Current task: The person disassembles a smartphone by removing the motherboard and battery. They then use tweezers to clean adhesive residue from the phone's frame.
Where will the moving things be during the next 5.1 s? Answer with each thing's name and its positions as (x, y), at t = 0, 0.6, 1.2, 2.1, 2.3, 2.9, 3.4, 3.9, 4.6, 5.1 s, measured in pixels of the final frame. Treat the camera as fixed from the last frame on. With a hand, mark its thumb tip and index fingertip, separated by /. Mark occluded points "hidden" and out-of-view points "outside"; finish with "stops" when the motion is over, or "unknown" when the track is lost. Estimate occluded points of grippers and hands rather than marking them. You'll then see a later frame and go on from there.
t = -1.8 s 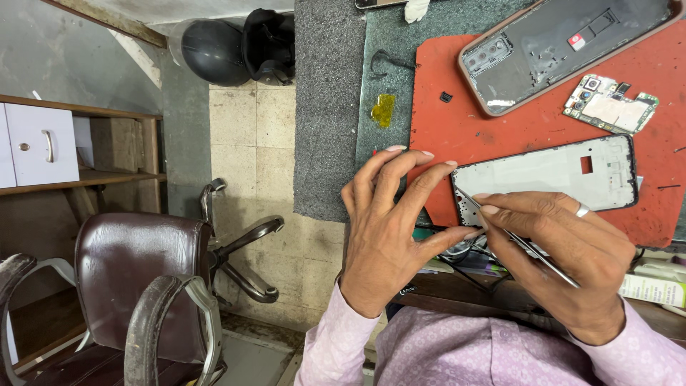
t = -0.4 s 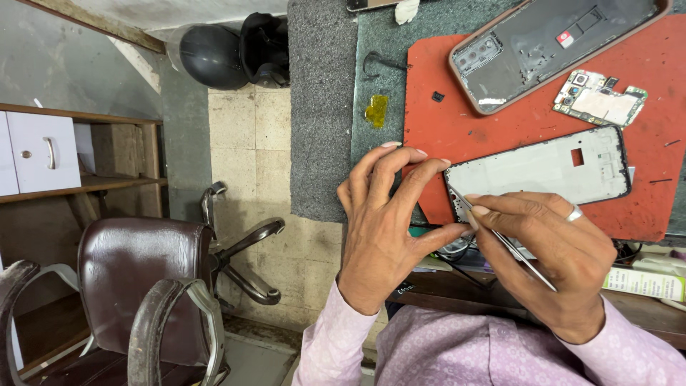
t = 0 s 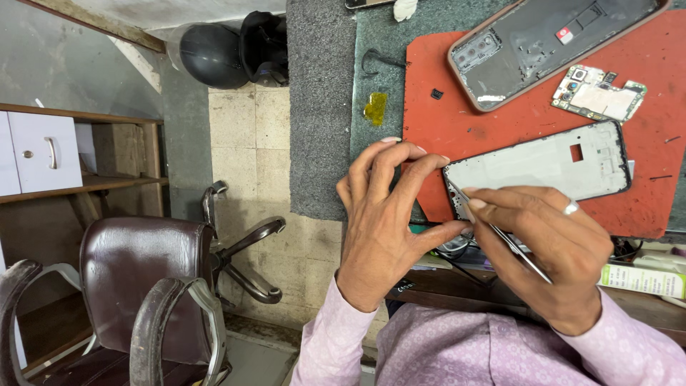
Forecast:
white phone frame with black rim: (537, 172) (541, 171) (539, 170) (539, 171) (542, 186) (544, 196) (537, 196) stops
metal tweezers: (499, 233) (503, 223) (557, 211) (567, 212) (596, 215) (629, 215) (635, 212) (644, 210) (619, 201) (637, 204)
left hand: (469, 235)/(442, 164) (474, 229)/(447, 158) (487, 227)/(445, 158) (488, 229)/(447, 160) (482, 233)/(453, 158) (521, 237)/(510, 186) (531, 244)/(523, 195) (521, 239)/(522, 194) (504, 236)/(525, 194) (503, 234)/(524, 192)
right hand: (475, 216)/(478, 206) (482, 204)/(486, 192) (527, 186)/(545, 188) (538, 189)/(552, 184) (558, 199)/(568, 185) (582, 204)/(595, 191) (589, 199)/(595, 190) (594, 201)/(598, 186) (576, 192)/(580, 180) (589, 195)/(592, 180)

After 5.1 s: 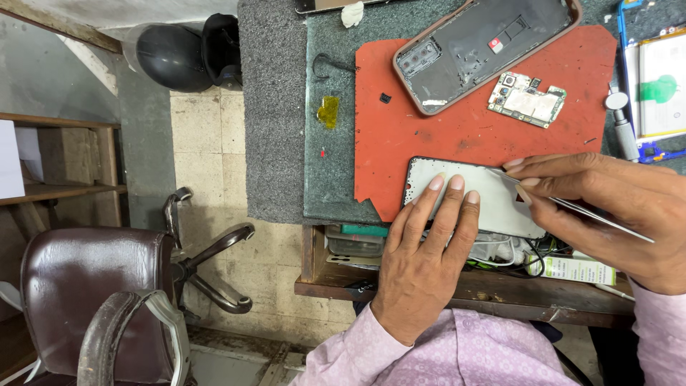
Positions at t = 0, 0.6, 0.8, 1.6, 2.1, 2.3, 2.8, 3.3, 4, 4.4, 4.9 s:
white phone frame with black rim: (485, 198) (483, 197) (485, 197) (485, 198) (485, 199) (484, 199) (486, 198) (495, 201) (496, 198) (502, 198) (500, 202)
metal tweezers: (571, 206) (567, 206) (567, 204) (567, 205) (554, 202) (561, 203) (566, 205) (576, 172) (566, 185) (570, 184) (566, 188)
right hand: (531, 198)/(533, 184) (528, 199)/(528, 185) (529, 198)/(532, 184) (530, 197)/(534, 186) (516, 194)/(519, 183) (531, 201)/(528, 183) (528, 198)/(531, 186) (538, 184)/(526, 151) (491, 237)/(532, 191) (497, 238)/(539, 199) (499, 240)/(538, 202)

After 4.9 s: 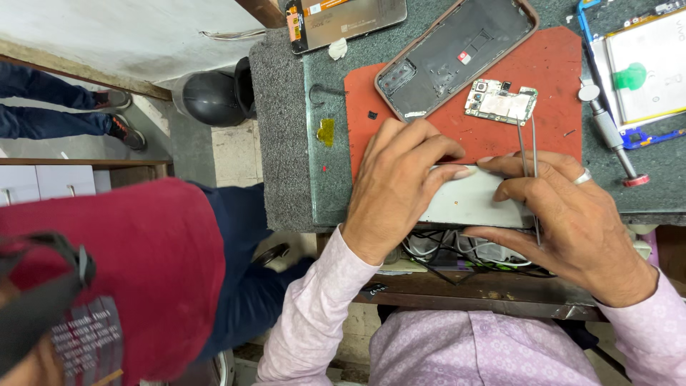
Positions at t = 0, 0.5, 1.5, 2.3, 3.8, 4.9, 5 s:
left hand: (464, 173)/(455, 155) (445, 166)/(441, 161) (309, 164)/(300, 172) (442, 169)/(447, 155) (463, 170)/(428, 163) (427, 173)/(435, 156) (429, 178)/(439, 158)

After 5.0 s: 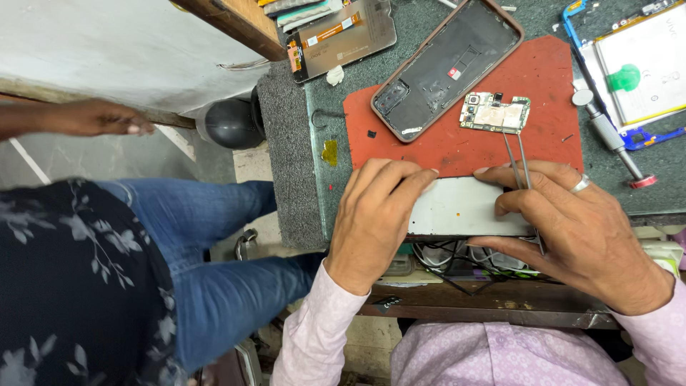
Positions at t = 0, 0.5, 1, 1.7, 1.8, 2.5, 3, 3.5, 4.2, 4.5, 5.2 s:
metal tweezers: (524, 191) (527, 190) (530, 189) (532, 189) (531, 190) (532, 192) (532, 192) (532, 188) (533, 187) (533, 187) (520, 151)
left hand: (423, 191)/(431, 171) (430, 193)/(430, 183) (416, 200)/(410, 188) (437, 199)/(422, 172) (445, 185)/(434, 168) (403, 193)/(401, 192) (281, 204)/(285, 208) (434, 201)/(409, 179) (411, 180)/(408, 178) (392, 183)/(392, 180) (397, 174)/(384, 161)
right hand: (482, 245)/(506, 207) (482, 244)/(507, 208) (483, 245)/(508, 209) (484, 244)/(509, 209) (485, 244)/(510, 209) (486, 246)/(510, 211) (485, 246)/(510, 213) (483, 245)/(509, 211) (486, 246)/(509, 211) (485, 245)/(507, 208) (556, 181)/(508, 164)

